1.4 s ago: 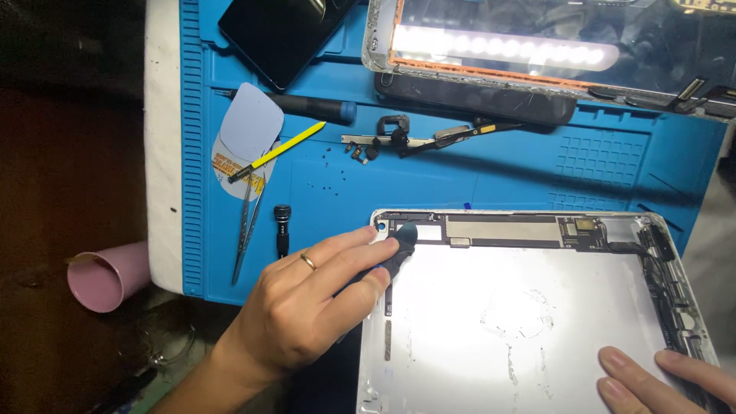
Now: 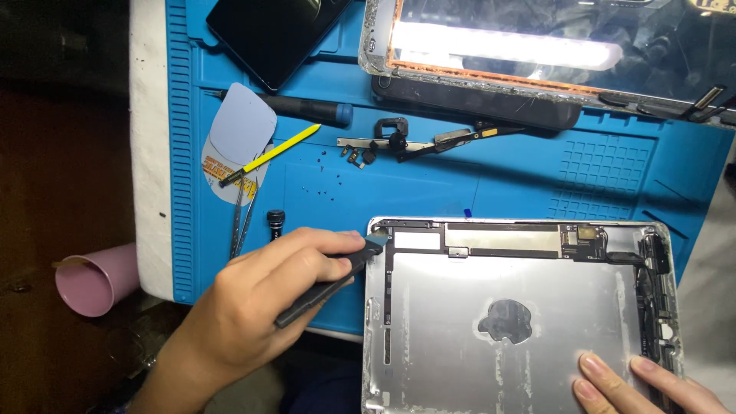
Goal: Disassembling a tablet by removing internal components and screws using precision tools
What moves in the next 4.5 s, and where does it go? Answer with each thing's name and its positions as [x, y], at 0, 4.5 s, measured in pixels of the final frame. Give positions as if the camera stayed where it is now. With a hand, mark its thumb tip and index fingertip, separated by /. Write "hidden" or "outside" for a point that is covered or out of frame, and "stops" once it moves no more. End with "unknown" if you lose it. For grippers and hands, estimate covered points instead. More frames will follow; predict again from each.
black iFixit pry tool: [328, 284] [363, 249]
left hand: [342, 290]/[347, 276] [375, 270]/[336, 253]

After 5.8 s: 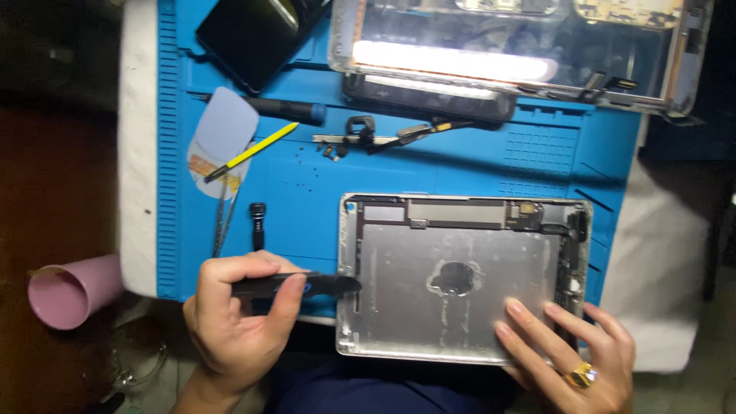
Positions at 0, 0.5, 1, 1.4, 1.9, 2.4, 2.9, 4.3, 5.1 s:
silver tablet back housing: [462, 278] [449, 272] [439, 278] [448, 279] [444, 271] [439, 280] stops
long tablet logic board: [458, 214] [458, 214] [458, 214] [458, 214] [458, 214] [437, 213] [429, 210] [379, 202] [377, 204]
black iFixit pry tool: [299, 285] [301, 305] [309, 304] [301, 296] [258, 302] [295, 282] [307, 338] [293, 344] [266, 269]
left hand: [300, 278]/[269, 268] [298, 281]/[267, 263] [299, 281]/[271, 269] [288, 280]/[256, 275] [285, 310]/[314, 309] [346, 299]/[334, 245] [348, 308]/[339, 242] [320, 294]/[326, 244] [266, 268]/[242, 240]
right hand: [502, 358]/[500, 326] [482, 355]/[495, 348] [464, 364]/[479, 360] [522, 297]/[539, 278] [423, 297]/[423, 259] [437, 231]/[450, 192] [436, 223]/[449, 191] [409, 201]/[400, 188] [413, 197]/[404, 195]

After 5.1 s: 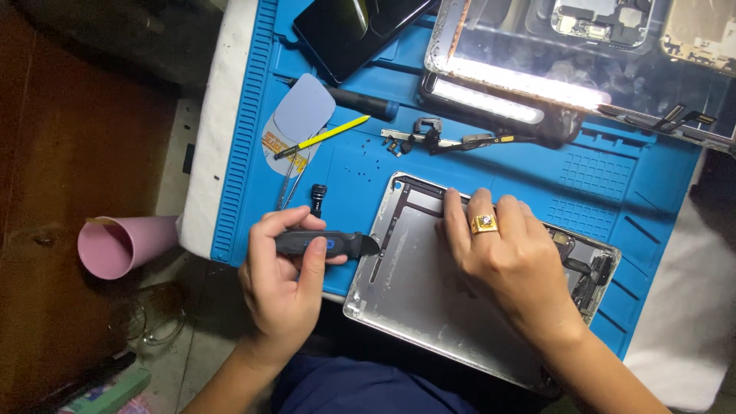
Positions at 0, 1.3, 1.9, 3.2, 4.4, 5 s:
silver tablet back housing: [477, 282] [475, 283] [479, 281] [487, 285] stops
long tablet logic board: [431, 200] [431, 201] [431, 201] [487, 227] [544, 249] [524, 234]
black iFixit pry tool: [322, 244] [323, 252] [329, 252] [378, 244] [375, 287] [360, 258]
left hand: [322, 243]/[305, 214] [341, 272]/[317, 238] [350, 276]/[326, 236] [396, 255]/[391, 239] [415, 296]/[402, 291] [388, 266]/[383, 256]
right hand: [467, 198]/[457, 195] [467, 204]/[453, 193] [469, 212]/[450, 209] [468, 232]/[476, 195] [574, 273]/[627, 224] [568, 277]/[621, 227]

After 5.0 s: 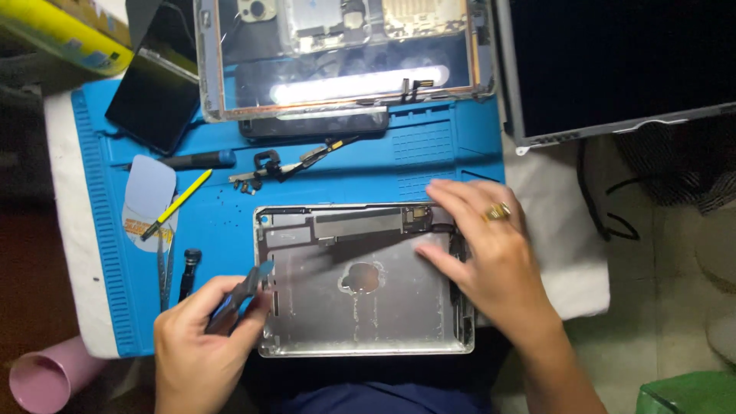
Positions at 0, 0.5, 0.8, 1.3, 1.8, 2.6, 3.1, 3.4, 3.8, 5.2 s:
silver tablet back housing: [365, 279] [369, 279] [367, 279] [372, 277] [370, 277] [372, 277] [372, 278] [367, 280] [362, 281] [349, 279]
long tablet logic board: [359, 225] [362, 218] [362, 218] [362, 218] [362, 218] [362, 218] [362, 218] [362, 218] [351, 225] [523, 258]
black iFixit pry tool: [236, 302] [290, 258] [377, 232] [387, 236] [388, 235] [390, 240] [379, 238] [315, 280] [316, 270] [346, 315]
left hand: [268, 298]/[261, 291] [308, 277]/[288, 238] [385, 239]/[369, 215] [397, 239]/[380, 218] [403, 243]/[379, 221] [407, 244]/[380, 223] [392, 248]/[370, 224] [331, 285]/[305, 267] [335, 272]/[307, 253] [360, 320]/[341, 295]
right hand: [421, 245]/[433, 189] [421, 244]/[427, 208] [423, 264]/[423, 224] [421, 259]/[422, 225] [424, 258]/[422, 228] [425, 257]/[423, 228] [426, 257]/[426, 228] [420, 254]/[429, 221] [397, 246]/[398, 206] [500, 267]/[528, 238]

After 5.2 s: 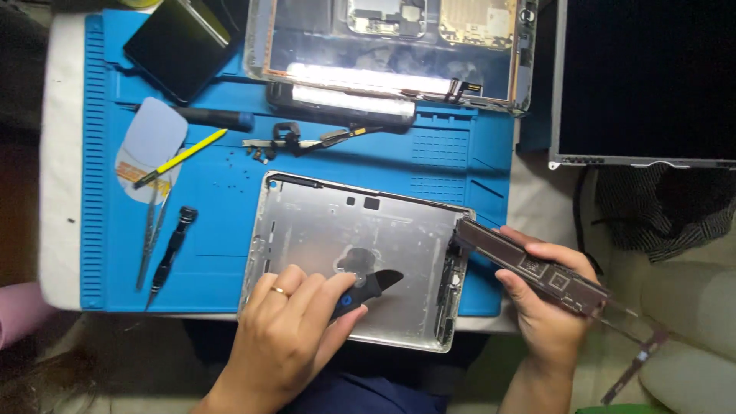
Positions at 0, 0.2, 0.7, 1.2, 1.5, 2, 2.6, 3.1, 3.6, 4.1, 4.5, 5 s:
silver tablet back housing: [359, 262] [359, 261] [360, 260] [363, 262] [364, 266] [364, 266] [364, 266] [364, 266] [364, 266] [365, 268] [369, 285] [376, 287]
long tablet logic board: [531, 267] [535, 260] [530, 258] [530, 267] [490, 295] [395, 259] [496, 300] [536, 274] [475, 301] [367, 232] [372, 244] [379, 236]
black iFixit pry tool: [351, 297] [362, 287] [357, 268] [366, 269] [363, 277] stops
left hand: [363, 304]/[350, 276] [374, 296]/[360, 266] [365, 282]/[355, 251] [372, 287]/[366, 251] [401, 315]/[394, 237] [343, 299]/[360, 268] [505, 400]/[542, 385] [348, 298]/[351, 275] [370, 332]/[360, 249] [301, 263]/[315, 235] [307, 249]/[322, 230] [316, 240]/[336, 203]
right hand: [500, 274]/[530, 251] [517, 270]/[544, 248] [512, 267]/[543, 246] [503, 277]/[537, 254] [452, 277]/[474, 241] [444, 261]/[465, 218] [464, 282]/[480, 256] [520, 263]/[520, 244] [433, 261]/[444, 233] [416, 248]/[417, 197] [404, 238]/[407, 221] [412, 231]/[414, 228]

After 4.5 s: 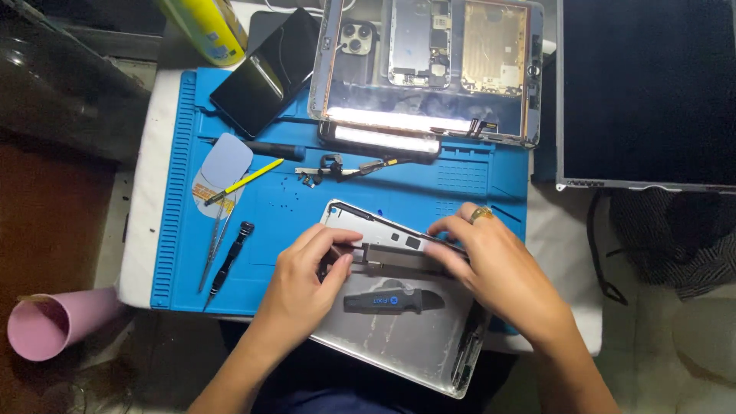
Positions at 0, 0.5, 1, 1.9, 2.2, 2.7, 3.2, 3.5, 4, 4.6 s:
silver tablet back housing: [397, 297] [403, 299] [441, 312] [455, 252] [448, 256] [447, 252] [441, 244] stops
long tablet logic board: [400, 259] [406, 252] [489, 286] [471, 297] stops
black precision screwdriver: [229, 263] [229, 263] [229, 263] [229, 263] [229, 258] [239, 252] [301, 262] [297, 259] [296, 258] [320, 250]
left hand: [347, 257]/[360, 240] [354, 249]/[373, 217] [449, 228]/[473, 208] [417, 261]/[391, 246] [256, 247]/[242, 237] [241, 251]/[230, 248] [304, 263]/[294, 246] [309, 260]/[273, 233] [309, 258]/[276, 233] [319, 253]/[316, 239]
right hand: [429, 252]/[432, 237] [437, 246]/[438, 244] [509, 295]/[485, 277] [467, 314]/[504, 279] [463, 328]/[512, 284] [484, 348]/[514, 288] [506, 285]/[533, 264] [493, 269]/[524, 248] stops

